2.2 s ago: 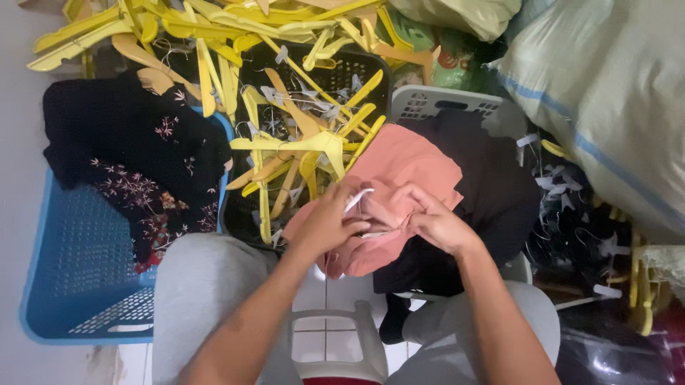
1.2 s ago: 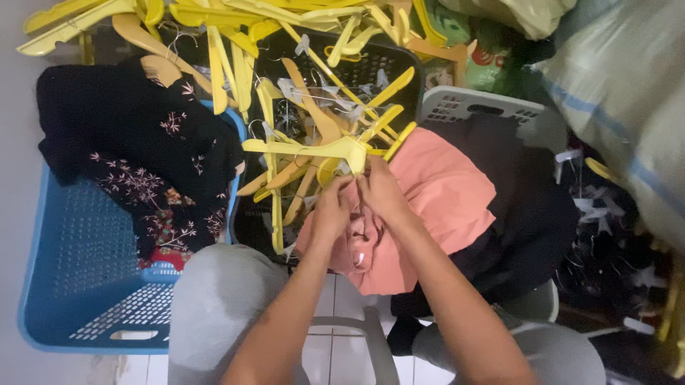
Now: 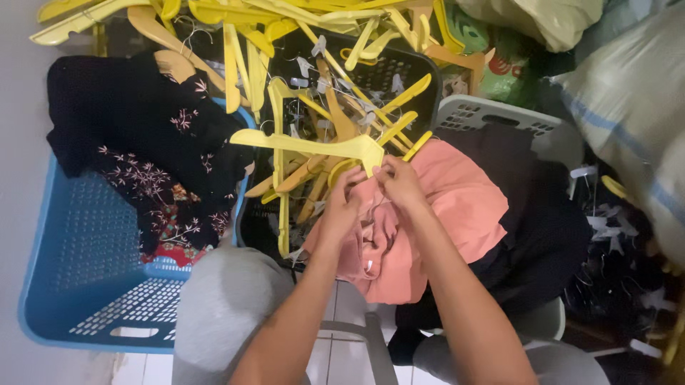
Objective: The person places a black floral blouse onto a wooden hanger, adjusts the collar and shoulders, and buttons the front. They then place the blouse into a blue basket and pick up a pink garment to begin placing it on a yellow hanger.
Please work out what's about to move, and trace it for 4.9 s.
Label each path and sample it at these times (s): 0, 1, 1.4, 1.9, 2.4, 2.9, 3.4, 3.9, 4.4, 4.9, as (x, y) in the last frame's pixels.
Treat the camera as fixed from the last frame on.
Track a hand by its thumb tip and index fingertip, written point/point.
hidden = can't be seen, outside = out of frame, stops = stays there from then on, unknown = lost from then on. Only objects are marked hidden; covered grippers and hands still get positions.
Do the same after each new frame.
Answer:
pink garment: (412, 219) (412, 219) (412, 219) (413, 237) (416, 244) (418, 235) (413, 228) (402, 230) (412, 225) (416, 232)
yellow wooden hanger: (362, 149) (346, 164) (359, 162) (432, 153) (562, 173) (453, 208) (463, 174) (401, 111) (387, 110) (387, 110)
left hand: (356, 197)/(357, 167) (338, 171)/(339, 168) (345, 170)/(346, 164) (379, 211)/(380, 173) (363, 198)/(366, 189) (366, 196)/(369, 195) (361, 184)/(365, 180) (360, 191)/(369, 176) (383, 223)/(385, 216) (395, 240)/(394, 228)
right hand: (373, 169)/(375, 172) (380, 149)/(385, 152) (380, 165)/(382, 147) (425, 176)/(415, 180) (534, 190)/(523, 185) (437, 232)/(451, 209) (459, 196)/(466, 179) (403, 134)/(417, 117) (387, 250)/(384, 217) (439, 264)/(432, 230)

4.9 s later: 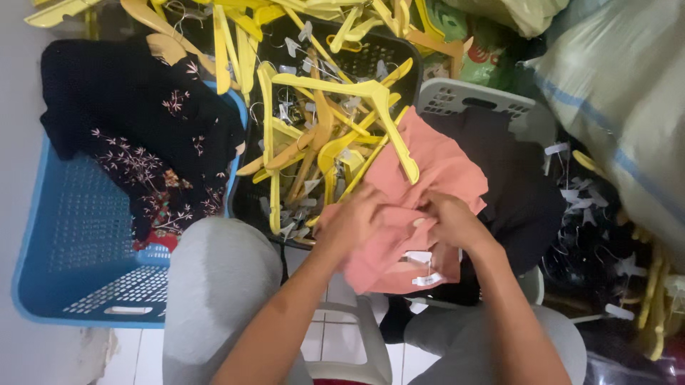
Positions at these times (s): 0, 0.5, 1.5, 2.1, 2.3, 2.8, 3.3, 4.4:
wire hanger with white clips: hidden hidden (332, 198) (333, 188) (337, 186) (400, 191) (415, 200) (457, 213)
left hand: (384, 214)/(384, 203) (321, 182)/(309, 169) (322, 181)/(322, 180) (324, 166)/(322, 167) (328, 157)/(324, 160) (326, 158)/(314, 148) (361, 182)/(364, 164) (392, 236)/(382, 210)
right hand: (427, 237)/(420, 205) (344, 199)/(330, 173) (358, 197)/(359, 194) (356, 197)/(359, 193) (353, 198)/(352, 188) (427, 209)/(427, 211) (442, 220)/(441, 215) (433, 212)/(422, 198)

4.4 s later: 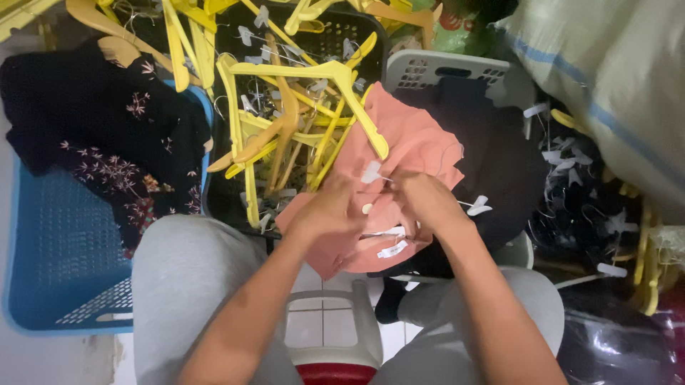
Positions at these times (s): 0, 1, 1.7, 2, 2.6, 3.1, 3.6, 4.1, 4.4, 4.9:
pink garment: (380, 187) (384, 189) (382, 188) (380, 187) (372, 184) (370, 183) (369, 179) (370, 179) stops
wire hanger with white clips: (422, 189) (471, 198) (486, 199) (492, 199) (460, 176) (407, 169) (399, 171) (392, 167) stops
left hand: (364, 220)/(352, 194) (312, 200)/(316, 181) (299, 169)/(296, 154) (291, 159)/(292, 148) (319, 165)/(317, 148) (326, 166)/(327, 153) (327, 164)/(324, 147) (326, 167)/(325, 157) (327, 164)/(322, 152) (329, 168)/(326, 149)
right hand: (397, 190)/(386, 178) (446, 184)/(447, 182) (459, 184)/(464, 181) (464, 171)/(465, 185) (421, 161)/(421, 150) (367, 162)/(363, 148) (350, 160)/(348, 149) (342, 159)/(341, 150) (337, 166)/(340, 141) (430, 151)/(428, 148)

